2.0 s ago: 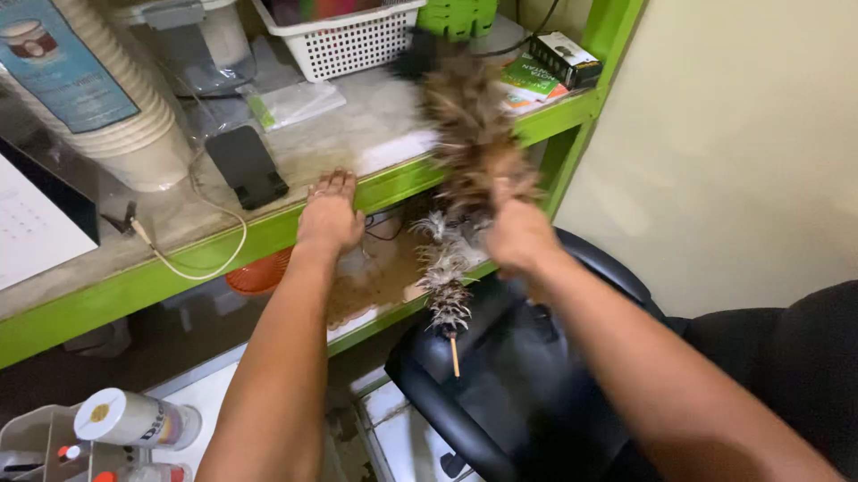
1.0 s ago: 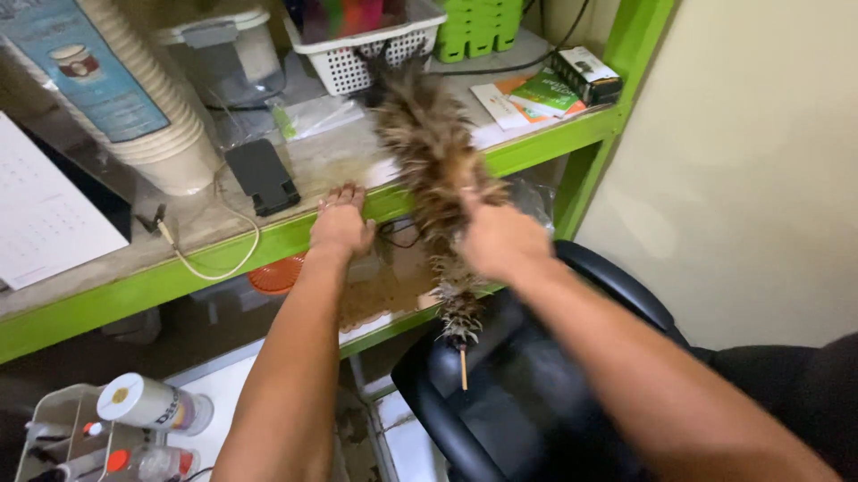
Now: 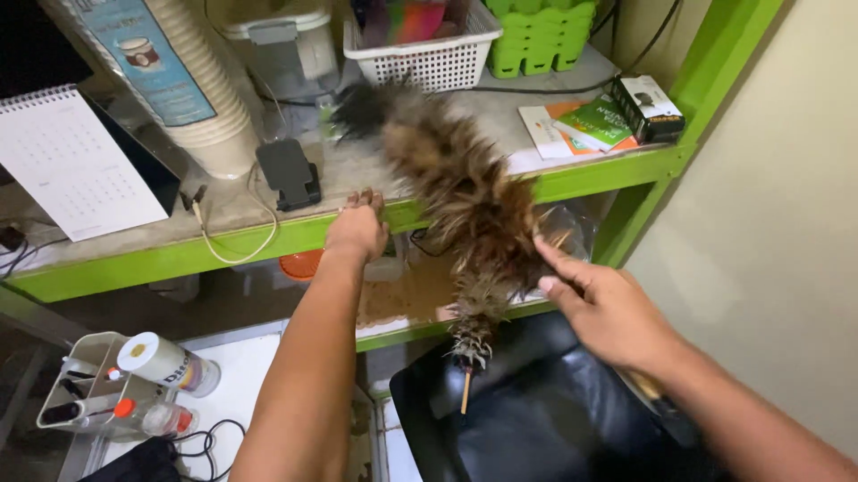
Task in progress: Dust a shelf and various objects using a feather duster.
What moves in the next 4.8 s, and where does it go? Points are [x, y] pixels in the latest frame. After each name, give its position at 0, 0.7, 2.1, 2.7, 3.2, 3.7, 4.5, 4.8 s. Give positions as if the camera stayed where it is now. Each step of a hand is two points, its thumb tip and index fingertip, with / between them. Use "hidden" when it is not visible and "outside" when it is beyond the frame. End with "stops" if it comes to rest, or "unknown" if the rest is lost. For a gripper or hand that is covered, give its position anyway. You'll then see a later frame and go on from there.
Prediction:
brown feather duster: [472, 198] [515, 204] [505, 192] [498, 184] [515, 174] [544, 237] [558, 322] [518, 348]
left hand: [382, 226]/[375, 190] [385, 224]/[376, 182] [378, 232]/[375, 188] [380, 236]/[375, 189] [403, 258]/[384, 210] [448, 328]/[436, 264] outside/[471, 411] outside/[362, 452]
right hand: [542, 283]/[535, 239] [555, 295]/[558, 256] [533, 276]/[542, 236] [547, 269]/[552, 233] [541, 264]/[550, 213] [570, 331]/[582, 281] [577, 434]/[600, 368] [561, 471]/[580, 406]

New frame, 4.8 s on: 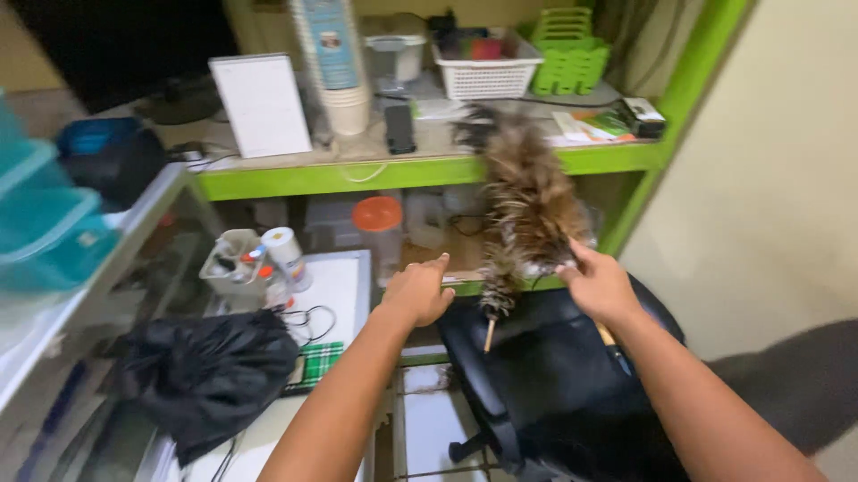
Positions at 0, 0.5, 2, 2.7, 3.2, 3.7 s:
brown feather duster: [536, 198] [405, 390] [386, 395] [401, 345] [399, 316] [404, 328]
black drawstring bag: [212, 375] [212, 375] [212, 375] [212, 375] [228, 363] [225, 373]
left hand: [450, 295]/[443, 255] [344, 406]/[329, 370] outside/[285, 470] [271, 432]/[260, 401] [223, 366]/[201, 339] [207, 384]/[179, 358]
right hand: [559, 267]/[572, 239] [463, 448]/[455, 411] [433, 480]/[422, 431] [419, 413]/[426, 382] [422, 375]/[426, 351] [433, 383]/[441, 366]

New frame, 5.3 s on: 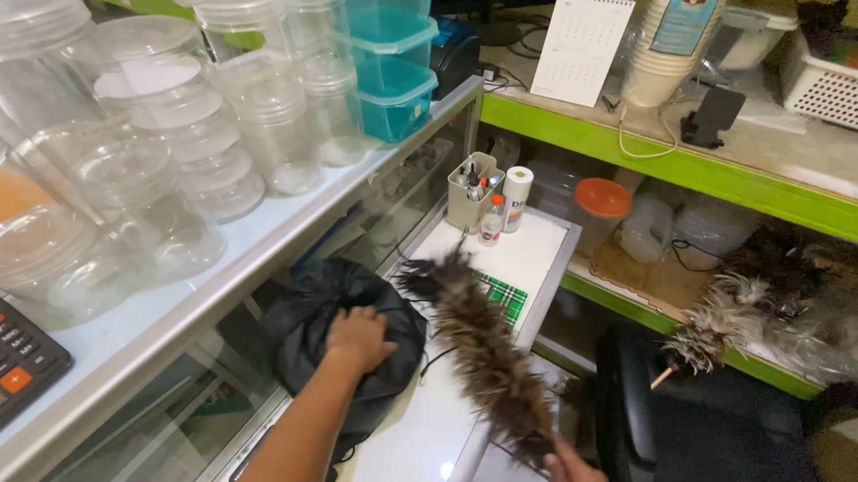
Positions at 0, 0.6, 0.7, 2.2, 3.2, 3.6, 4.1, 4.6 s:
brown feather duster: [492, 361] [562, 395] [575, 392] [549, 333] [531, 352] [505, 348] [469, 334] [586, 373]
green plaid notebook: [499, 299] [499, 299] [499, 299] [499, 299] [475, 360] [465, 382] [460, 402] [461, 382]
left hand: [392, 348]/[382, 318] [454, 355]/[449, 307] [456, 363]/[451, 311] [466, 295]/[464, 281] [502, 407]/[492, 369] [484, 438]/[476, 388] [483, 445]/[471, 398] [478, 441]/[474, 389]
right hand: [567, 447]/[571, 431] [575, 474]/[576, 456] [577, 479]/[579, 461] [534, 403]/[549, 389] [595, 454]/[594, 422] [573, 451]/[572, 420] [522, 412]/[521, 390] [610, 476]/[618, 461]

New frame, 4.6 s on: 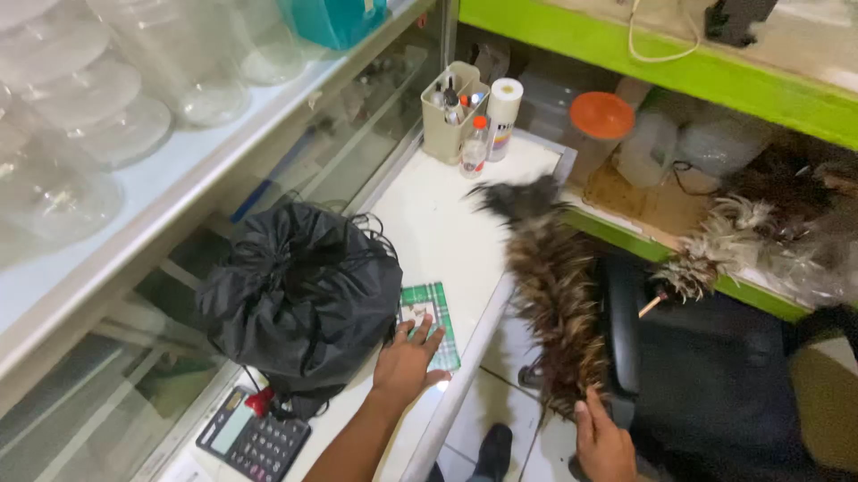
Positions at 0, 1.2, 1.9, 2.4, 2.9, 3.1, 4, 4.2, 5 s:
brown feather duster: [560, 305] [575, 243] [579, 230] [594, 210] [590, 189] [560, 176] [571, 193] [585, 207] [551, 210]
green plaid notebook: [426, 325] [431, 294] [422, 268] [416, 229] [416, 221] stops
white spray can: [503, 118] [503, 118] [503, 118] [503, 118] [503, 118] [505, 122] [513, 135] [520, 127] [514, 101]
left hand: [446, 381]/[442, 329] [458, 338]/[442, 300] [441, 310]/[433, 274] [433, 272]/[428, 237] [484, 153]/[471, 136] [508, 113]/[492, 77] [515, 142]/[505, 105] [523, 140]/[505, 97] [526, 110]/[512, 81]
right hand: [578, 402]/[587, 387] [582, 321]/[594, 308] [584, 303]/[594, 289] [599, 285]/[608, 271] [614, 279]/[623, 264] [603, 282]/[607, 263] [618, 304]/[624, 287] [613, 302]/[619, 289] [583, 303]/[590, 293]

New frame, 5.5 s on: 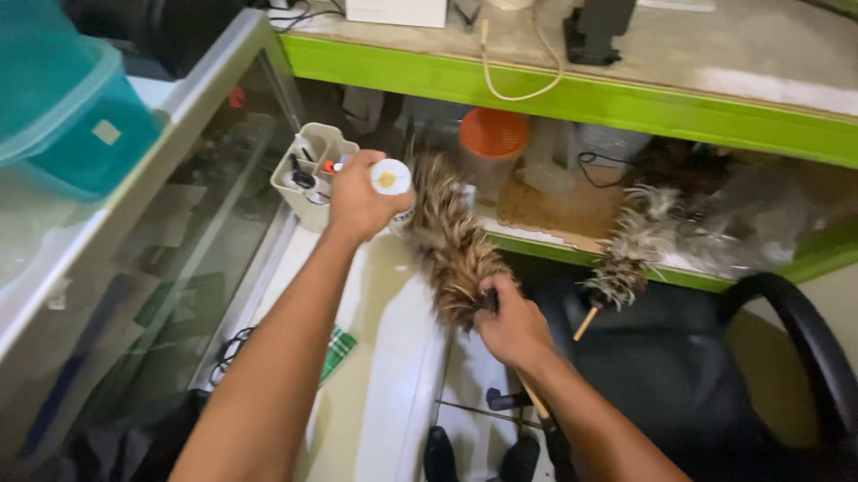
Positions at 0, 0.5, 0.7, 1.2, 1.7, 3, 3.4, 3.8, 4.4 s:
brown feather duster: [463, 261] [472, 266] [443, 245] [445, 266] [450, 287] [475, 253] [461, 268] [446, 263] [449, 269]
white spray can: [393, 187] [401, 192] [397, 189] [389, 225] [398, 249] [352, 280] [359, 273] [355, 279] [337, 386]
left hand: [404, 199]/[382, 165] [410, 200]/[386, 161] [408, 201]/[384, 158] [391, 238]/[395, 196] [400, 254]/[402, 226] [368, 281]/[355, 251] [371, 280]/[355, 243] [363, 285]/[344, 244] [354, 408]/[316, 363]
right hand: [479, 315]/[487, 285] [478, 325]/[488, 260] [462, 322]/[465, 256] [476, 352]/[479, 301] [483, 382]/[483, 334] [479, 324]/[487, 275] [483, 341]/[488, 295] [482, 347]/[485, 304] [476, 343]/[481, 308]

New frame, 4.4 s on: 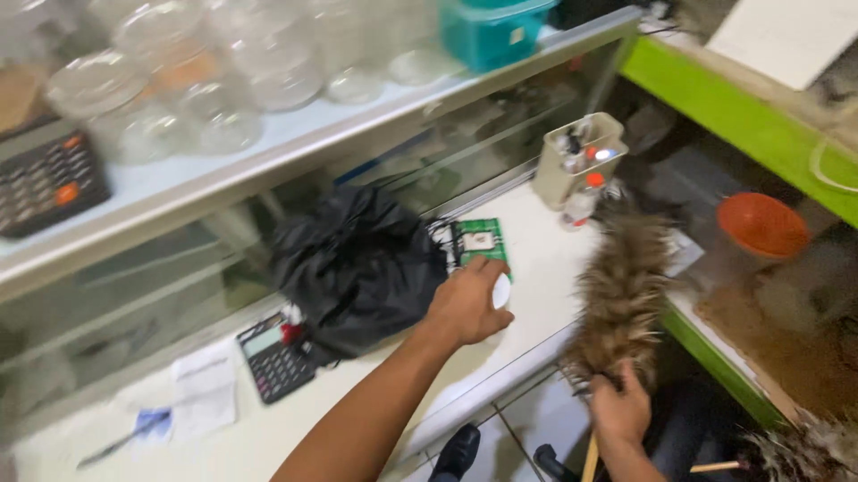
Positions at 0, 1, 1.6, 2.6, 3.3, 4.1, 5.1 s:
brown feather duster: [622, 305] [507, 324] [498, 328] [497, 276] [550, 293] [558, 284] [610, 322]
white spray can: [493, 301] [337, 399] [316, 424] [282, 431] hidden hidden hidden
small clear bottle with orange cap: [582, 201] [582, 201] [582, 201] [582, 201] [582, 201] [561, 194] [485, 235]
left hand: [505, 318]/[503, 271] [337, 440]/[325, 381] [336, 442]/[306, 392] [472, 313]/[462, 296] [486, 245]/[478, 237] [581, 209]/[579, 186] [492, 234]/[483, 215]
right hand: [598, 378]/[623, 359] [483, 435]/[513, 398] [502, 453]/[528, 405] [488, 308]/[509, 263] [561, 334]/[551, 281] [567, 319]/[572, 300] [609, 365]/[620, 329]

